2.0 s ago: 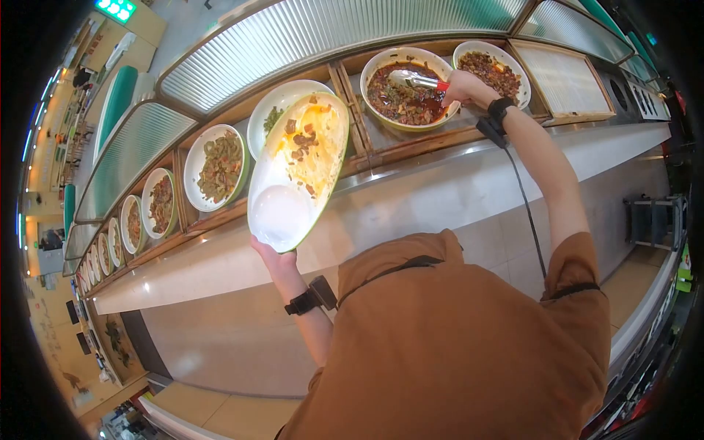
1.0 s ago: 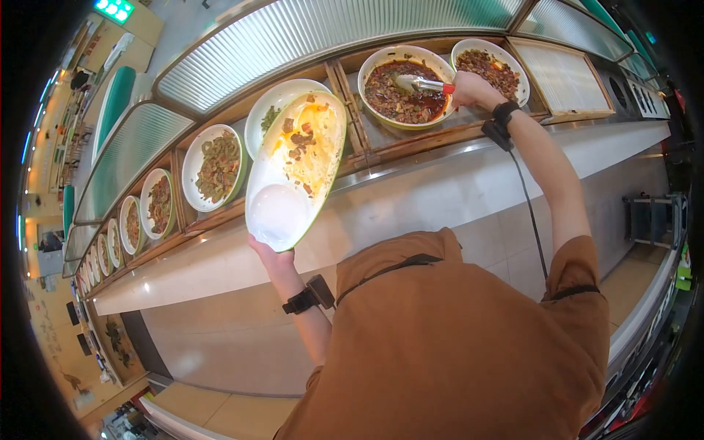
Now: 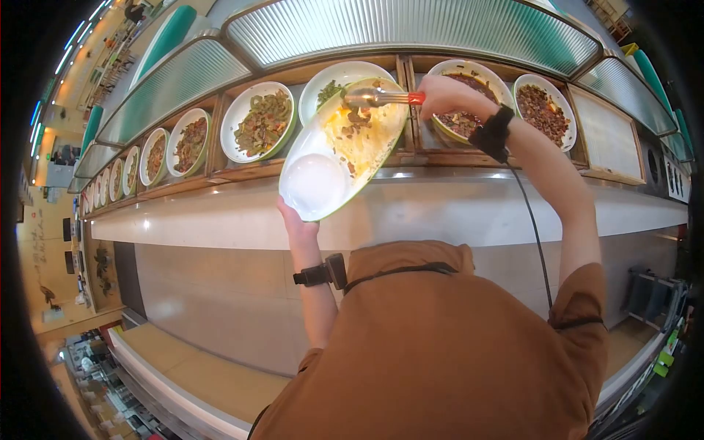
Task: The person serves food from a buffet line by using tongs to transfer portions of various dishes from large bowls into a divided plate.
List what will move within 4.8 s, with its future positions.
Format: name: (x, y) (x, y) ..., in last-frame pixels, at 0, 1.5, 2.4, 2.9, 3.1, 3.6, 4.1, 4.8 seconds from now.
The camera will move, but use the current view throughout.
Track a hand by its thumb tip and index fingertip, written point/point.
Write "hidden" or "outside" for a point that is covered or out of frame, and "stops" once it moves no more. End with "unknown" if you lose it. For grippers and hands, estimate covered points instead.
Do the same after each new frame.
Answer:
metal tongs with red handle: (394, 98) (442, 64) (497, 103) (498, 106) (495, 110) (499, 105) stops
right hand: (427, 116)/(433, 108) (461, 99)/(472, 96) (524, 113)/(524, 107) (523, 127)/(525, 117) (522, 130)/(523, 120) (518, 130)/(525, 119) (520, 134)/(526, 121) (521, 125)/(523, 119)

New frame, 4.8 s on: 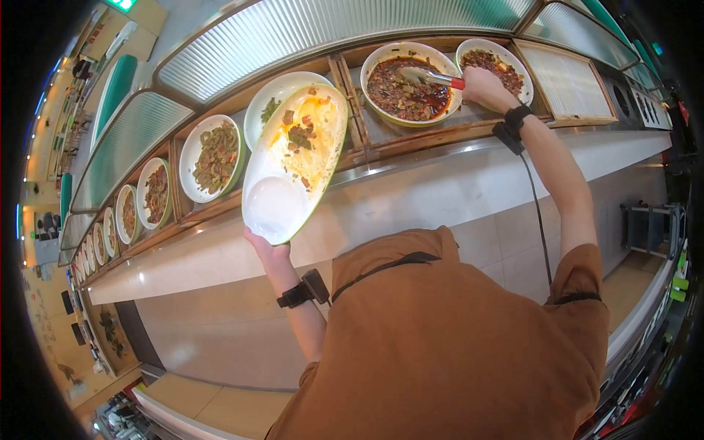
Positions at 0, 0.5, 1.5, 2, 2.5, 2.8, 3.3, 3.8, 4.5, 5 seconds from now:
metal tongs with red handle: (440, 79) (426, 54) (311, 125) (314, 101) (436, 74) (448, 82) (435, 80) (442, 80) (431, 80) (446, 75)
right hand: (469, 94)/(470, 87) (448, 82)/(452, 76) (339, 113)/(343, 110) (348, 98)/(354, 89) (461, 74)/(466, 70) (473, 81)/(477, 78) (465, 85)/(464, 81) (472, 96)/(473, 90) (458, 86)/(458, 81) (465, 101)/(473, 100)

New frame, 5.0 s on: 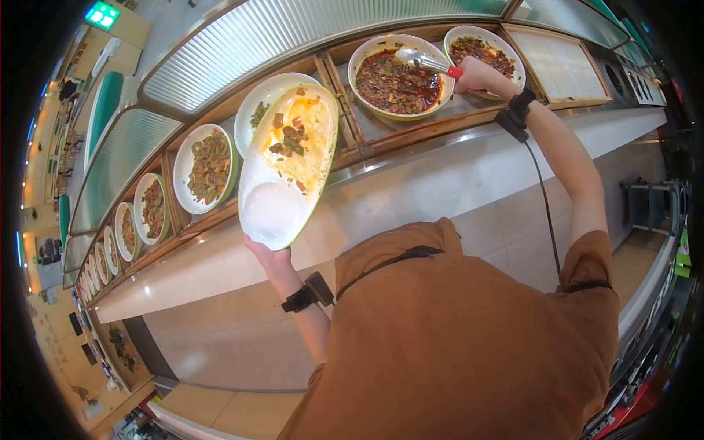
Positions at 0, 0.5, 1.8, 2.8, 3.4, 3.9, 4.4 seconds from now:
white oval divided plate: (288, 166) (289, 166) (289, 168) (218, 229) (205, 225) (208, 225) (212, 223)
metal tongs with red handle: (436, 65) (442, 65) (325, 106) (382, 113) (315, 132) (304, 116) (294, 113)
left hand: (247, 225)/(255, 206) (245, 228)/(254, 208) (245, 227)/(253, 208) (211, 307)/(208, 282) (187, 284)/(191, 265) stops
right hand: (457, 90)/(466, 88) (459, 92)/(468, 91) (363, 102)/(365, 99) (392, 145)/(406, 141) (324, 163)/(340, 155) (324, 120)/(336, 111) (316, 120)/(323, 111)

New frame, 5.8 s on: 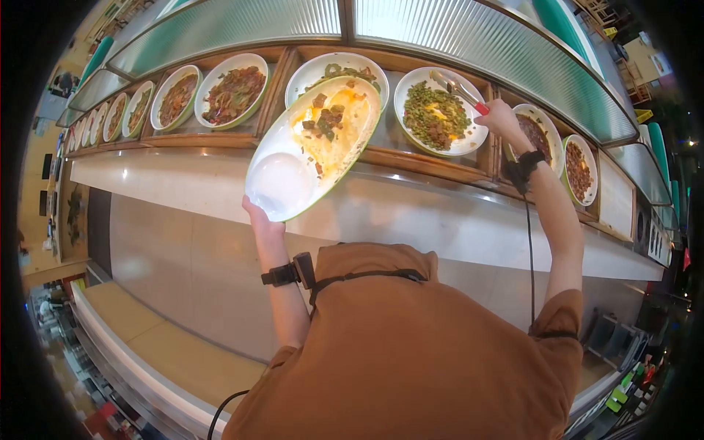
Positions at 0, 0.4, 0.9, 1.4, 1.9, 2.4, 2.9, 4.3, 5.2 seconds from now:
metal tongs with red handle: (465, 96) (431, 82) (379, 115) (379, 115) (381, 107) (467, 109) (459, 108) (376, 116) (470, 86)
right hand: (477, 121)/(485, 116) (451, 107)/(455, 100) (412, 113)/(412, 116) (417, 116)/(418, 115) (416, 119)/(420, 107) (493, 125)/(494, 119) (484, 118)/(484, 117) (408, 117)/(410, 119) (487, 106)/(492, 101)

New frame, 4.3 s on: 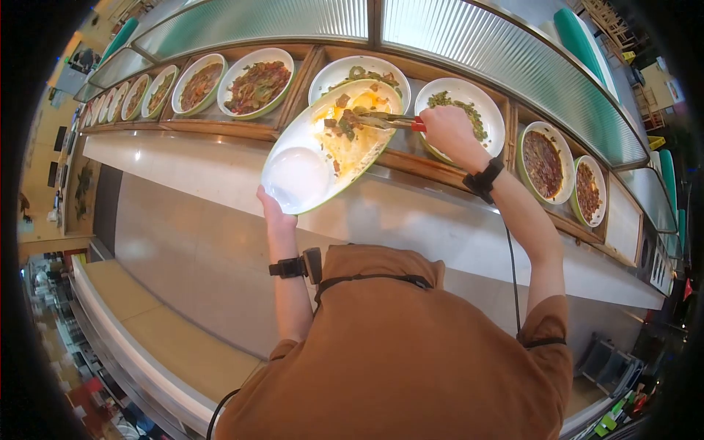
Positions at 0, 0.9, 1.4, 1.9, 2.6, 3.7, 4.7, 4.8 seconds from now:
white oval divided plate: (331, 146) (333, 146) (333, 147) (332, 146) (332, 146) (329, 148) (245, 139) (246, 136)
metal tongs with red handle: (398, 121) (490, 100) (493, 131) (490, 124) (471, 100) (462, 135) (412, 168) (394, 171)
left hand: (260, 184)/(277, 170) (262, 183)/(280, 169) (262, 183)/(279, 168) (262, 183)/(279, 169) (262, 182)/(279, 168) (255, 192)/(273, 175) (194, 179)/(207, 164) (194, 173)/(208, 159)
right hand: (429, 125)/(431, 127) (505, 121)/(510, 117) (508, 141)/(518, 145) (512, 144)/(513, 143) (490, 124)/(488, 120) (470, 162)/(486, 160) (409, 194)/(428, 192) (389, 198)/(408, 196)

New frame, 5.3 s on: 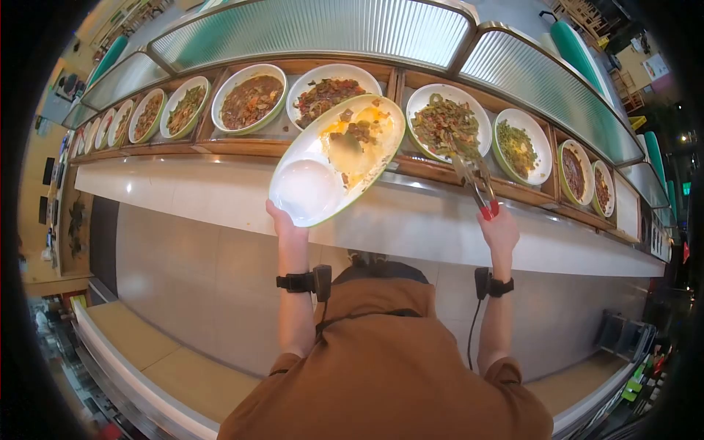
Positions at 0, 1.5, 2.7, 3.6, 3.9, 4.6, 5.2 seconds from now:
metal tongs with red handle: (481, 187) (487, 143) (487, 131) (438, 101) (391, 124) (410, 109) (485, 132)
right hand: (480, 213)/(494, 210) (507, 145)/(509, 145) (510, 145)/(510, 142) (453, 129)/(462, 128) (423, 143)/(424, 135) (446, 122)/(443, 117) (511, 133)/(507, 130)

